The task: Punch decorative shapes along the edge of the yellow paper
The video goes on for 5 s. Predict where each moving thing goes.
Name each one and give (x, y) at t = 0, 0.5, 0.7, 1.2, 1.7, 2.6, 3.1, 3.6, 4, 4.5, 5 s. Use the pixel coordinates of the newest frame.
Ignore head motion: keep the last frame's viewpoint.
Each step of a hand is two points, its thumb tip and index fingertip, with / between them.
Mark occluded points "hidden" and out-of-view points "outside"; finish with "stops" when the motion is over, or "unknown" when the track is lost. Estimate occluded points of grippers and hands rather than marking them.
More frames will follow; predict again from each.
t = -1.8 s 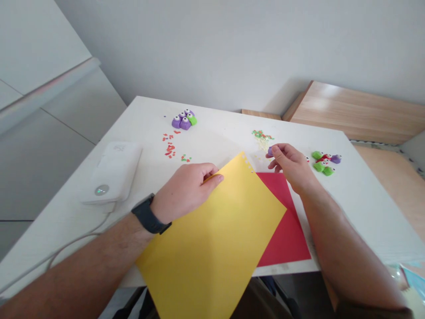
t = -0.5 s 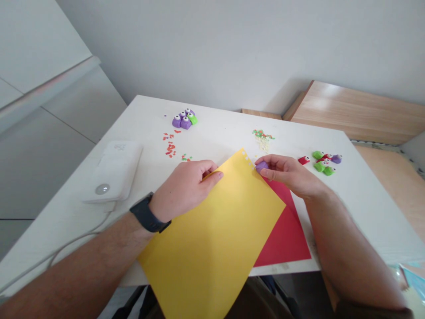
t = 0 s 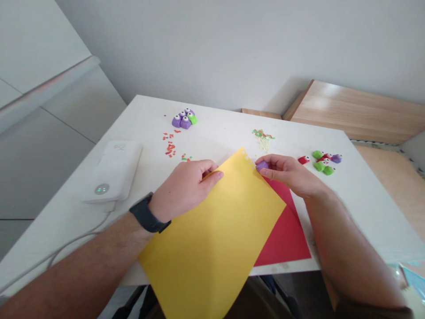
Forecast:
right hand: (261, 171)/(255, 166) (257, 175)/(252, 169) (258, 177)/(252, 168) (257, 177)/(253, 169) (257, 176)/(253, 169) (257, 177)/(253, 168) (257, 178)/(252, 169) (256, 178)/(253, 172) (254, 178)/(253, 173) stops

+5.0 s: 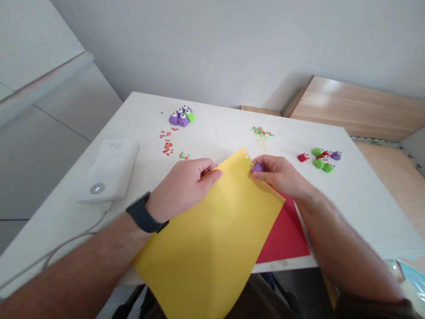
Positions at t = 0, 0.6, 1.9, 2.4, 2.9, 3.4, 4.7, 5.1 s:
yellow paper sheet: (209, 233) (209, 232) (209, 233) (210, 231) (209, 231) (208, 231) (207, 242) (207, 240)
purple craft punch: (256, 168) (257, 169) (265, 152) (278, 150) (289, 149) (301, 153) stops
right hand: (251, 177)/(251, 172) (253, 178)/(251, 171) (267, 148)/(263, 155) (271, 153)/(274, 147) (287, 152)/(289, 146) (294, 148)/(291, 146) (262, 142)/(264, 134) (200, 122)/(196, 109)

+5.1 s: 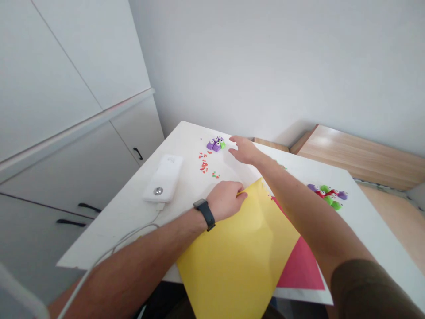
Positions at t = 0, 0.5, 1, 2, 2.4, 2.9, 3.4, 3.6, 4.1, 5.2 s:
yellow paper sheet: (234, 251) (235, 254) (234, 250) (241, 237) (242, 235) (242, 234) (242, 234) (242, 234) stops
green craft punch: (222, 144) (224, 146) (253, 144) (286, 187) (282, 188) (282, 187) (283, 188) stops
left hand: (245, 194)/(242, 200) (247, 194)/(242, 202) (246, 194)/(242, 201) (250, 188)/(241, 197) (250, 188)/(241, 196) (251, 188)/(241, 196) stops
right hand: (231, 150)/(230, 140) (223, 150)/(225, 144) (251, 152)/(249, 140) (288, 188)/(283, 180) (285, 190)/(279, 181) (286, 190)/(280, 182) (286, 189)/(279, 183) (286, 191)/(279, 184) (283, 194)/(277, 186) (283, 195)/(276, 188)

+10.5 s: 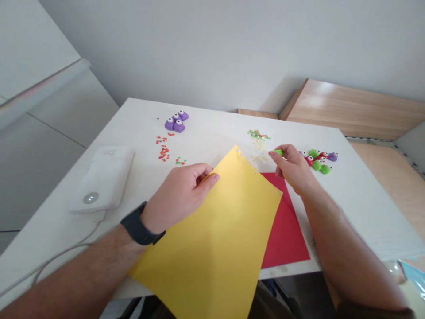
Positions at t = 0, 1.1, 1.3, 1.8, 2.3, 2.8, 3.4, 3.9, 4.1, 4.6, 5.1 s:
green craft punch: (278, 153) (263, 169) (262, 170) (262, 172) (262, 172) (261, 172) (259, 173) (258, 173) (258, 173) (260, 169) (266, 158)
right hand: (272, 153)/(274, 153) (263, 173)/(257, 167) (262, 177)/(255, 169) (261, 179)/(256, 171) (260, 179)/(255, 172) (257, 179)/(255, 172) (256, 179)/(254, 172) (254, 180)/(253, 173) (255, 179)/(253, 173) (257, 174)/(254, 166) (269, 155)/(264, 156)

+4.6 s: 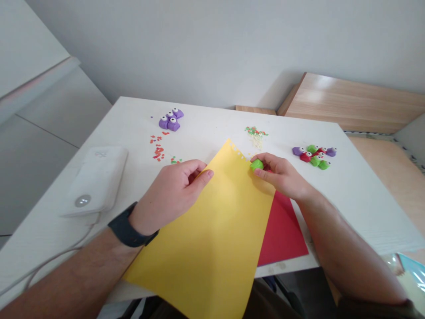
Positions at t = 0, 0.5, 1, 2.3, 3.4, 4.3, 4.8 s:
green craft punch: (257, 166) (263, 155) (270, 151) (264, 154) (272, 146) (262, 147) (269, 145)
right hand: (254, 171)/(251, 163) (265, 151)/(261, 153) (266, 151)/(266, 152) (262, 151)/(262, 153) (274, 141)/(272, 147) (266, 143)/(263, 147) (271, 139)/(269, 143)

